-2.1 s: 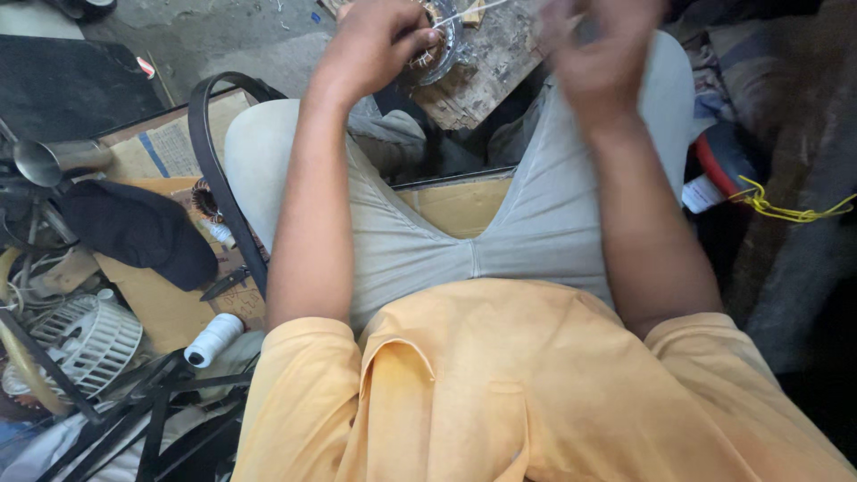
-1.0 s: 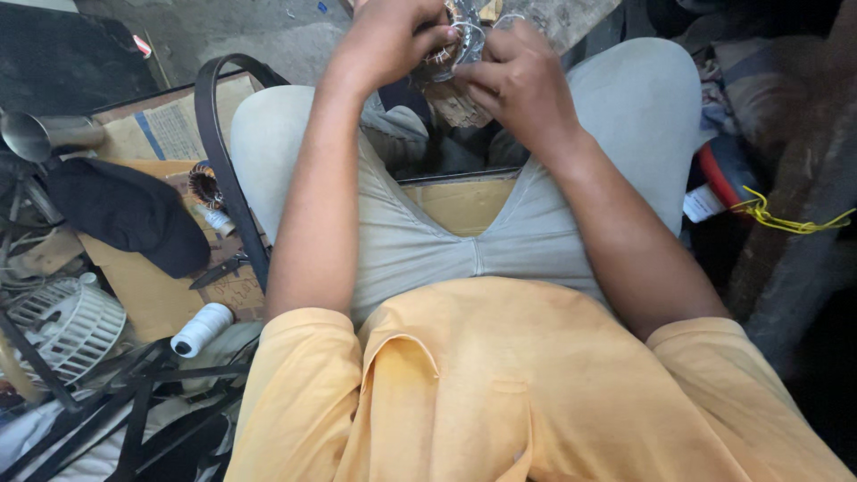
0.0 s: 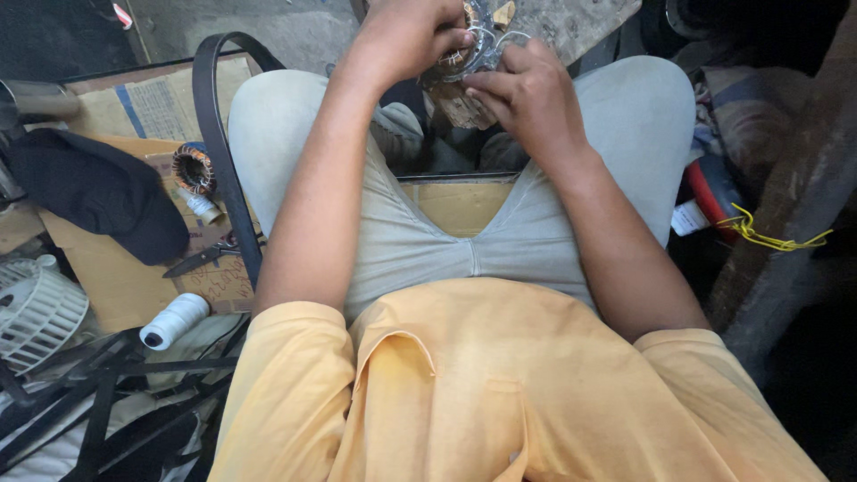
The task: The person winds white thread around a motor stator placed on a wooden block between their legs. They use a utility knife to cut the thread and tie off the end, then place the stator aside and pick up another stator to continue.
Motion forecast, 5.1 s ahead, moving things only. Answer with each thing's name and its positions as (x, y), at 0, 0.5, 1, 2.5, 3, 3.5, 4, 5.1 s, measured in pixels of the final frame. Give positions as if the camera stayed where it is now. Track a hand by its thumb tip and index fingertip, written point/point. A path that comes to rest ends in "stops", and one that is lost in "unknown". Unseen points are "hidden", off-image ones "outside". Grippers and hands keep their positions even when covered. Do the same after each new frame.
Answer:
length of white thread: (493, 37) (488, 35) (487, 43) (476, 50) (477, 46) (475, 46) (476, 49) (468, 49)
left hand: (467, 39)/(459, 27) (469, 43)/(461, 32) (472, 47)/(461, 38) (463, 40)/(456, 34) (448, 49)/(458, 42) stops
right hand: (478, 94)/(471, 81) (473, 94)/(468, 79) (475, 94)/(474, 78) (471, 78)/(485, 68) (468, 80)/(474, 69) (474, 77)/(483, 69) (469, 78)/(481, 73) (464, 71)/(484, 52)

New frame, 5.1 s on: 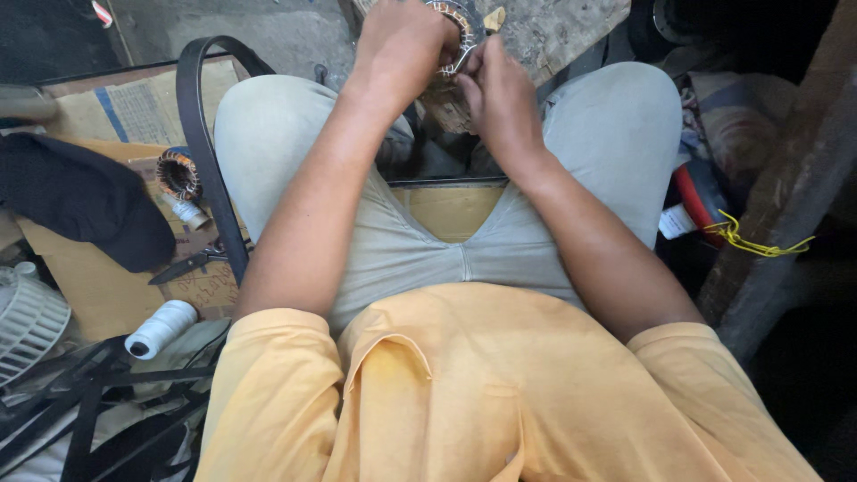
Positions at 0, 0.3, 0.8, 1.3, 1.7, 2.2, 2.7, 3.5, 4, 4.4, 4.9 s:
copper-wound motor stator with grey frame: (450, 37) (447, 42) (443, 55) (443, 55) (443, 55) (457, 42) (454, 33) (453, 33) (454, 37) stops
length of white thread: (463, 56) (462, 60) (486, 66) (432, 47) (470, 90) (488, 126) (478, 91) (469, 76) (463, 73) (460, 75) (464, 83)
left hand: (444, 51)/(447, 50) (446, 47)/(447, 47) (435, 23)/(423, 12) outside (454, 7)/(476, 37) (442, 68)/(456, 50) (459, 70)/(453, 53) (457, 60)/(454, 51) (446, 46)/(454, 44) (445, 43)/(451, 46) (416, 19)/(425, 7)
right hand: (459, 78)/(479, 60) (454, 92)/(477, 61) (513, 55)/(508, 42) (504, 45)/(500, 3) (531, 81)/(505, 98) (529, 171)/(525, 191) (505, 112)/(502, 120) (482, 84)/(494, 84) (477, 87)/(490, 87) (471, 69)/(486, 74) (485, 84)/(488, 78)

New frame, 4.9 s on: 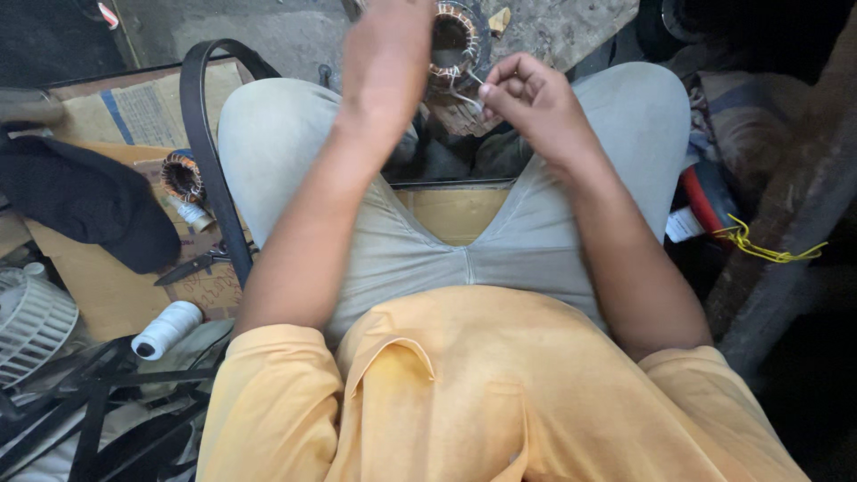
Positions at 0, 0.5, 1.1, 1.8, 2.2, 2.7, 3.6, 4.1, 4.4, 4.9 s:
length of white thread: (463, 88) (433, 41) (440, 50) (500, 89) (505, 96) (475, 78) (470, 74) (473, 82) (457, 53) (451, 58)
left hand: (413, 24)/(423, 11) outside (330, 6)/outside (461, 72)/(465, 34) (456, 65)/(465, 51) (459, 76)/(461, 54) (461, 49)/(462, 48) (452, 45)/outside (397, 8)/(385, 7) (432, 25)/(422, 34)
right hand: (484, 90)/(487, 84) (520, 65)/(485, 59) (543, 52)/(536, 36) (607, 65)/(592, 106) (556, 117)/(554, 137) (493, 88)/(497, 95) (478, 74)/(487, 75) (486, 87)/(499, 66) (508, 97)/(509, 79) (498, 85)/(486, 41)

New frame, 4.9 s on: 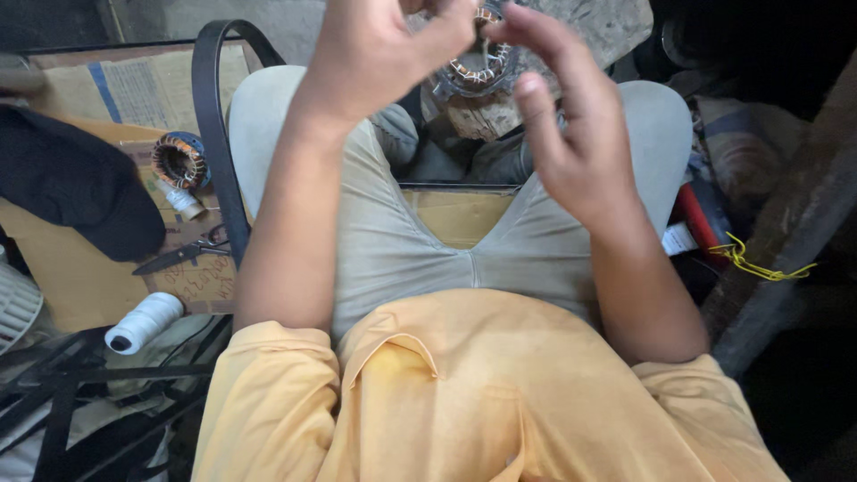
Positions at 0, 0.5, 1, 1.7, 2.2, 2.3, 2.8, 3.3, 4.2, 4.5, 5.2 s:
copper-wound motor stator with grey frame: (478, 56) (475, 43) (475, 41) (481, 40) (479, 46) (480, 45) (484, 43) (485, 47) (494, 45) (494, 45) (486, 43)
length of white thread: (483, 51) (511, 88) (503, 92) (493, 96) (493, 96) (494, 91) (490, 88) (501, 99) (495, 71) (515, 75) (510, 69)
left hand: (469, 16)/(457, 25) (477, 72)/(493, 30) (478, 73)/(486, 54) (472, 83)/(483, 56) (480, 59)/(482, 51) (482, 54)/(485, 50) (485, 44)/(487, 36) (473, 48)/(488, 15) (485, 50)/(500, 62) (501, 67)/(509, 53) (482, 83)/(486, 56)
right hand: (530, 81)/(522, 37) (608, 58)/(589, 99) (534, 92)/(528, 113) (508, 79)/(497, 102) (507, 73)/(494, 97) (501, 76)/(487, 99) (498, 77)/(488, 97) (533, 89)/(524, 78) (529, 79)/(539, 47) (537, 76)/(536, 63) (517, 84)/(533, 85)

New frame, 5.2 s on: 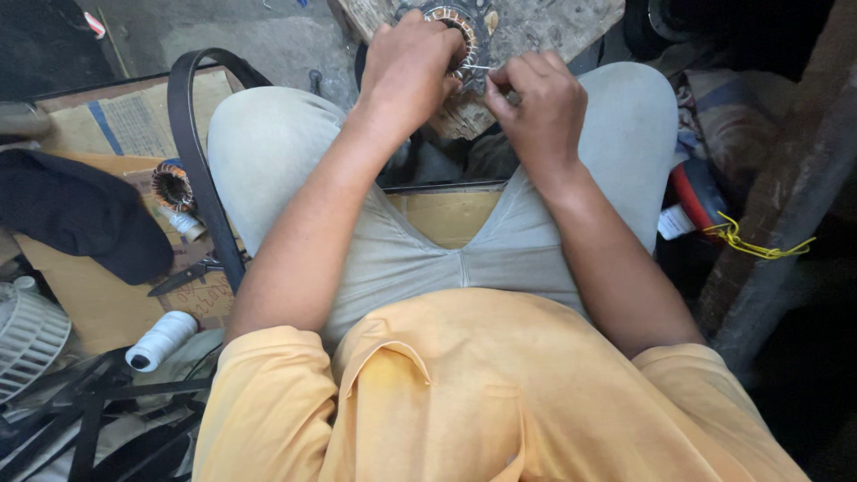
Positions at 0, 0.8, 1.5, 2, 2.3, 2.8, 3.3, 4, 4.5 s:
length of white thread: (478, 68) (476, 69) (473, 68) (449, 52) (454, 54) (449, 35) (443, 37) (467, 69) (467, 69)
left hand: (454, 84)/(455, 56) (443, 59)/(453, 59) (450, 50)/(455, 45) (392, 25)/(376, 14) (398, 9)/(384, 9) outside outside (346, 287)/(327, 247) (317, 479)/(331, 450)
right hand: (488, 83)/(502, 83) (485, 79)/(497, 82) (473, 82)/(481, 77) (484, 71)/(488, 57) (467, 84)/(473, 49) (455, 88)/(470, 58) (471, 75)/(475, 60) (551, 450)/(547, 441) (480, 301)/(478, 294)

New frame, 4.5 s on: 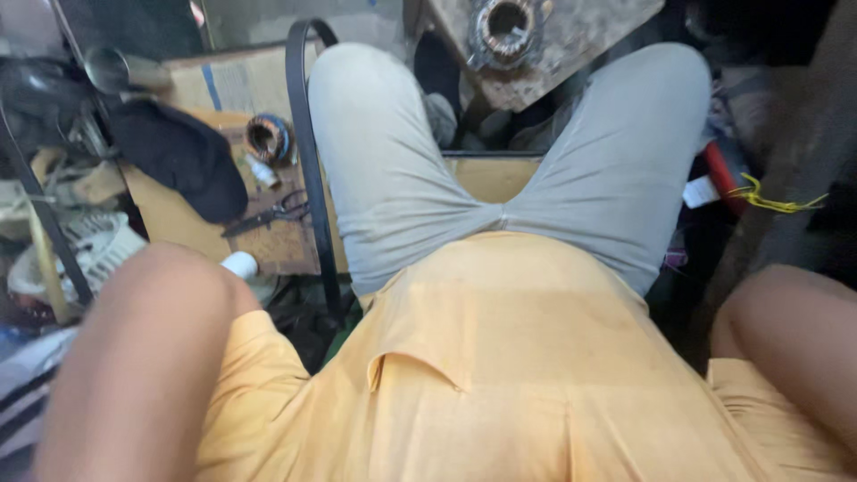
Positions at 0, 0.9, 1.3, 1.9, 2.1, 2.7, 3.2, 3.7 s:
copper-wound motor stator with grey frame: (506, 24) (506, 24) (523, 5) (530, 7) (533, 4) outside stops
left hand: (365, 320)/(380, 297) (309, 62)/(296, 48) (516, 8)/(528, 4) (529, 10)/(532, 15) (535, 13)/(538, 19) outside outside outside
right hand: (512, 262)/(511, 256) (538, 105)/(534, 100) (558, 83)/(549, 86) (560, 72)/(553, 78) (557, 70)/(551, 75) (557, 71)/(552, 76) (559, 68)/(552, 72) (547, 69)/(540, 72)

